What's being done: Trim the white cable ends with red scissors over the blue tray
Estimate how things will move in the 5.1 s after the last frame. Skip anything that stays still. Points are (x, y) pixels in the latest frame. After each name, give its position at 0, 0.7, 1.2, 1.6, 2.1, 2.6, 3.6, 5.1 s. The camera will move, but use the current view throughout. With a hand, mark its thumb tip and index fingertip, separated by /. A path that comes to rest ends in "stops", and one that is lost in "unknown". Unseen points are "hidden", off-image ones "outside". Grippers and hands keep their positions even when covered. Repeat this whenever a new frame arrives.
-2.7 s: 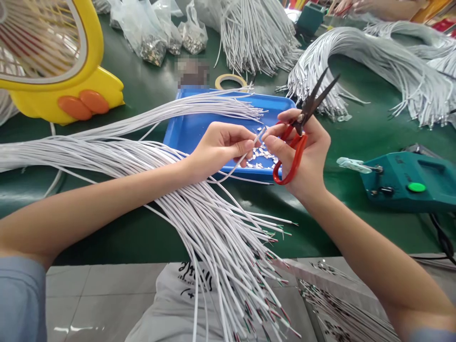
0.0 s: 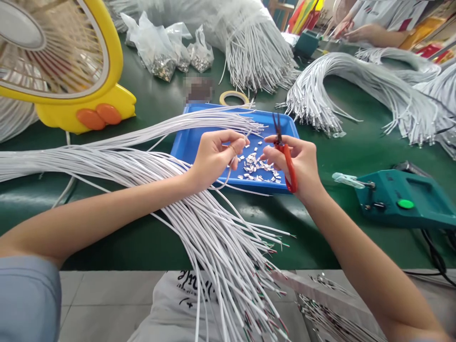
red-handled scissors: (281, 148) (290, 152) (289, 152) (294, 147) (282, 157) (290, 148) (302, 142) (301, 144)
white cable: (229, 174) (233, 186) (237, 184) (231, 184) (227, 186) (235, 184) (268, 219) hidden
left hand: (254, 140)/(248, 148) (264, 168)/(262, 168) (270, 170)/(259, 179) (268, 171)/(257, 166) (265, 171)/(247, 166) (272, 169)/(256, 170) (304, 251)/(296, 237) (173, 131)/(176, 130)
right hand: (259, 151)/(261, 142) (260, 164)/(270, 142) (262, 165)/(271, 146) (268, 153)/(274, 142) (256, 160)/(266, 147) (264, 154)/(272, 138) (281, 139)/(288, 129) (281, 142)/(288, 129)

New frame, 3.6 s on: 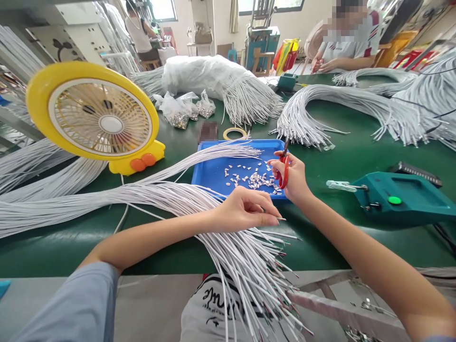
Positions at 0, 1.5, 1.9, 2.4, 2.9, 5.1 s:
red-handled scissors: (284, 161) (282, 164) (288, 165) (275, 169) (276, 170) hidden
white cable: hidden (200, 154) (247, 160) (238, 185) (242, 192) hidden
left hand: (283, 231)/(281, 226) (191, 166)/(192, 165) (234, 164)/(233, 174) (255, 177)/(255, 182) (256, 182)/(256, 187) unknown
right hand: (269, 161)/(273, 154) (268, 164)/(270, 155) (274, 160)/(279, 152) (258, 172)/(264, 161) (257, 175)/(263, 164) unknown

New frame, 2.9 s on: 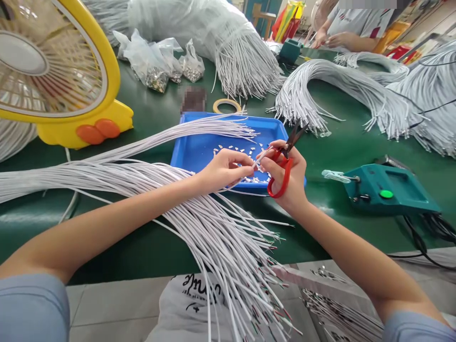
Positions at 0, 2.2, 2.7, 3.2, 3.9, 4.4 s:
red-handled scissors: (285, 157) hidden hidden hidden (264, 164) (260, 167)
white cable: (239, 181) hidden hidden (230, 180) (228, 181) (230, 184)

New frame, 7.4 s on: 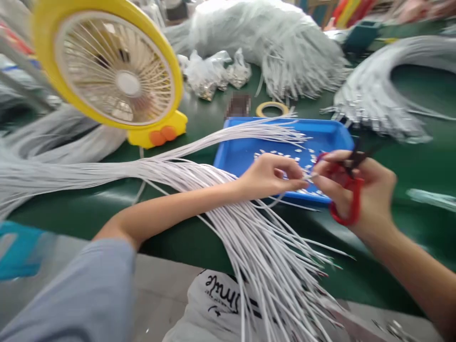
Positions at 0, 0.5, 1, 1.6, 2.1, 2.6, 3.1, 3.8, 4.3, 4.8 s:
red-handled scissors: (349, 173) (360, 177) (354, 176) (362, 171) (351, 158) (357, 155) (356, 158) (371, 170) (400, 162) (363, 149)
white cable: (278, 199) (284, 201) (285, 202) (283, 200) (279, 198) (304, 185) (298, 277) hidden hidden hidden
white cable: hidden hidden hidden hidden hidden hidden hidden (244, 128) (264, 125) (311, 306)
left hand: (317, 194)/(304, 185) (325, 194)/(306, 188) (320, 186)/(304, 198) (322, 190)/(303, 183) (313, 178)/(309, 179) (350, 196)/(338, 199) (364, 323)/(331, 293) (237, 138)/(232, 134) (263, 127)/(257, 137) outside/(332, 337)
right hand: (309, 180)/(323, 162) (322, 173)/(333, 161) (313, 181)/(326, 163) (319, 173)/(334, 157) (326, 156)/(336, 146) (323, 158)/(333, 150) (323, 159)/(331, 149) (340, 161)/(347, 151) (366, 153)/(377, 143) (332, 147)/(348, 133)

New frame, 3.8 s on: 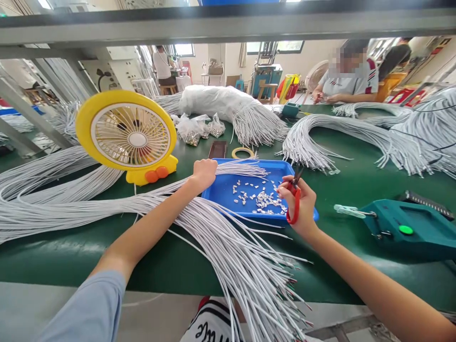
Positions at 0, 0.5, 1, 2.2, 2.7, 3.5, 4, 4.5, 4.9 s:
red-handled scissors: (294, 191) (305, 185) (288, 179) (279, 190) (281, 194) (278, 193) (274, 193) (274, 195) (277, 192)
white cable: (221, 166) (234, 165) (265, 275) (250, 208) (250, 212) (246, 215) (241, 219) (245, 215) (246, 214)
left hand: (216, 173)/(212, 171) (233, 166)/(230, 172) (276, 312)/(279, 293) (260, 192)/(263, 192) (262, 195)/(263, 197) (265, 203)/(254, 201) (265, 207)/(252, 202) (266, 201)/(256, 199) (264, 199)/(259, 202)
right hand: (279, 186)/(282, 180) (290, 181)/(295, 175) (273, 178)/(280, 170) (262, 193)/(271, 181) (262, 195)/(271, 184) (261, 194)/(268, 185) stops

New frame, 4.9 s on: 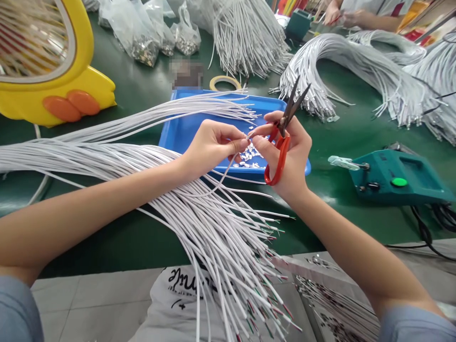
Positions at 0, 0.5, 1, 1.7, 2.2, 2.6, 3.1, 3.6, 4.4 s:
red-handled scissors: (281, 131) (280, 130) (280, 131) (259, 136) (258, 139) (253, 139) (253, 141) (285, 125) (283, 126)
white cable: (229, 167) (229, 167) (227, 167) (221, 155) (220, 159) (220, 160) (221, 161) (232, 167) (228, 168)
left hand: (258, 143)/(250, 150) (260, 148)/(249, 150) (258, 149)/(248, 150) (247, 120)/(242, 127) (251, 129)/(245, 132) (254, 133)/(246, 135) (250, 132)/(242, 139) (258, 145)/(253, 147) (258, 150)/(252, 150)
right hand: (254, 137)/(262, 120) (255, 138)/(262, 121) (251, 138)/(260, 121) (243, 141)/(245, 125) (242, 140)/(243, 127) (241, 147)/(239, 130) (242, 146)/(236, 137) (258, 130)/(264, 110) (257, 135)/(263, 115)

